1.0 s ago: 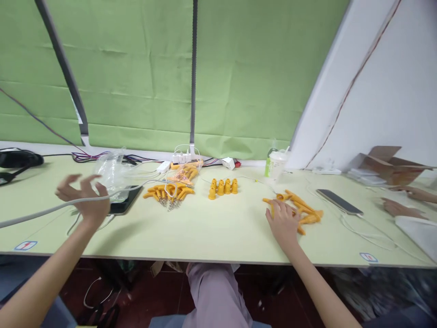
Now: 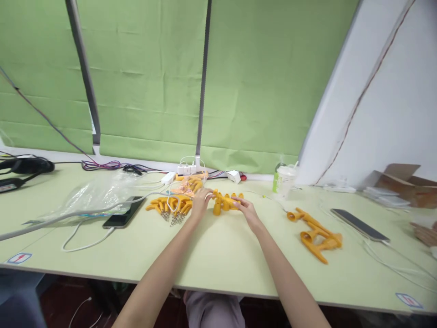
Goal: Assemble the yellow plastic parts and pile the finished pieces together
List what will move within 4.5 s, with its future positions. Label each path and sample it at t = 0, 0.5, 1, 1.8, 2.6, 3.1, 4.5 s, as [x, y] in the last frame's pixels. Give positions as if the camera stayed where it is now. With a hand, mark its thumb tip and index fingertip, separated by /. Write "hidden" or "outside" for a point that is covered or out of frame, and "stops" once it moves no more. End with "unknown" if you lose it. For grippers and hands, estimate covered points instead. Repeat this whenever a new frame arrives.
yellow corkscrew sleeve: [228, 201] [229, 204] [228, 204] [236, 203] [227, 210] [227, 209] hidden
yellow corkscrew handle: [212, 195] [211, 198] [211, 195] [189, 182] [159, 202] [176, 200] hidden
left hand: [214, 194]/[215, 192] [213, 199]/[219, 195] [214, 192]/[212, 198] [193, 180]/[192, 185] [171, 192]/[166, 195] [184, 193]/[183, 190] [229, 206]/[217, 188]
right hand: [232, 202]/[230, 198] [233, 209]/[229, 200] [233, 207]/[228, 200] [233, 204]/[232, 198] [228, 209]/[228, 207] [225, 212]/[225, 206] [229, 207]/[244, 193]

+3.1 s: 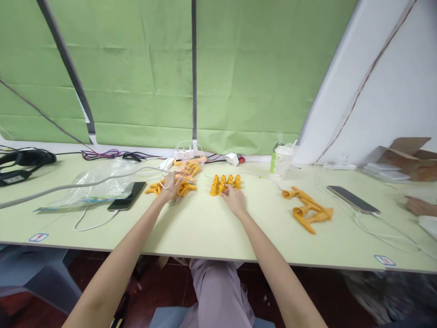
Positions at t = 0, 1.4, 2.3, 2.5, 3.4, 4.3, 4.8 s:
yellow corkscrew sleeve: [289, 194] [289, 194] [279, 190] [262, 180] [226, 183] [228, 185] [233, 183]
yellow corkscrew handle: hidden hidden hidden hidden [211, 180] [208, 179] [202, 176]
left hand: [182, 177]/[181, 174] [227, 187]/[215, 171] [209, 186]/[208, 176] [212, 185]/[213, 173] [210, 174]/[214, 172] [206, 180]/[212, 173] [204, 173]/[203, 170]
right hand: [223, 192]/[223, 187] [227, 188]/[243, 174] [272, 192]/[268, 190] [258, 180]/[261, 176] [228, 188]/[235, 183] [231, 188]/[238, 184] [234, 186]/[240, 182]

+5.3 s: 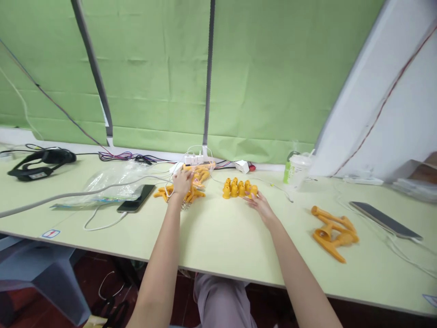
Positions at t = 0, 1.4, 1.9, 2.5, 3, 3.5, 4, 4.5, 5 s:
yellow corkscrew sleeve: hidden [331, 229] [316, 211] [231, 195] [235, 191] [237, 192] [241, 193] [232, 198] [231, 199]
yellow corkscrew handle: hidden hidden hidden [217, 192] [220, 181] [216, 181] [212, 181] [183, 177] [178, 183]
right hand: [249, 193]/[248, 190] [299, 220]/[299, 216] [318, 208]/[317, 206] [238, 192]/[238, 191] [233, 195]/[240, 193] [237, 193]/[241, 192] [239, 194]/[243, 191] [229, 203]/[231, 198] [231, 204]/[230, 201]

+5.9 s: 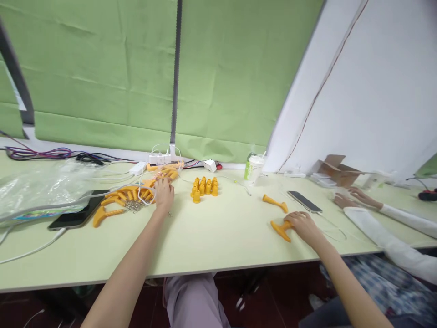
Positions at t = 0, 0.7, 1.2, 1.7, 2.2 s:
yellow corkscrew sleeve: [287, 225] [206, 195] [205, 194] [221, 189] [207, 197]
yellow corkscrew handle: [280, 231] [193, 190] [190, 193] [166, 181] hidden
left hand: [170, 185]/[172, 181] [197, 192]/[200, 186] [189, 192]/[195, 188] [169, 171]/[171, 175] unknown
right hand: [290, 220]/[290, 220] [204, 198]/[203, 193] [207, 195]/[206, 190] [218, 189]/[218, 185] [204, 202]/[207, 194]

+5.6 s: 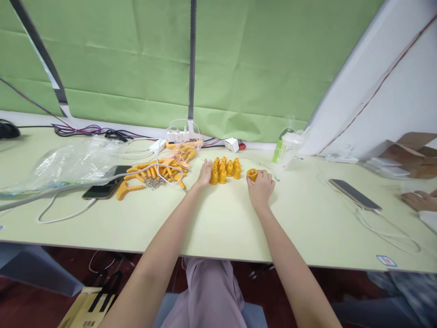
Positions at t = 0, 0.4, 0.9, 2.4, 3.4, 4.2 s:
yellow corkscrew sleeve: [253, 175] [252, 177] [249, 178] [234, 177] [238, 178] [238, 178]
yellow corkscrew handle: hidden [239, 186] [233, 176] [214, 167] [150, 159] hidden
left hand: [216, 165]/[211, 158] [233, 181]/[235, 178] [235, 178]/[237, 174] [215, 167]/[214, 163] [161, 154]/[156, 152] unknown
right hand: [250, 175]/[254, 175] [255, 165]/[252, 172] [251, 166]/[248, 176] [231, 179]/[232, 172] [234, 184]/[234, 175] [238, 182]/[233, 175]

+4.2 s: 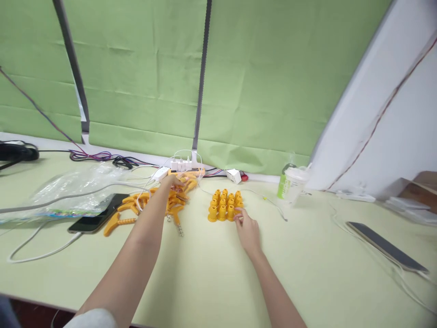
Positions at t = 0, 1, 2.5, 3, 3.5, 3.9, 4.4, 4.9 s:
clear bag of yellow parts: hidden hidden [204, 250] [212, 248] [209, 251] [210, 251] [212, 249] [214, 253]
yellow plastic corkscrew: hidden hidden [252, 249] [308, 257] stops
yellow plastic corkscrew: hidden hidden hidden hidden [228, 251] [263, 246] [302, 268] [302, 268]
right hand: [239, 218]/[234, 210] [244, 217]/[241, 210] [267, 252]/[264, 246] [251, 247]/[248, 241] [228, 257]/[222, 237] [277, 260]/[270, 241] [246, 246]/[240, 237] [240, 254]/[238, 238]

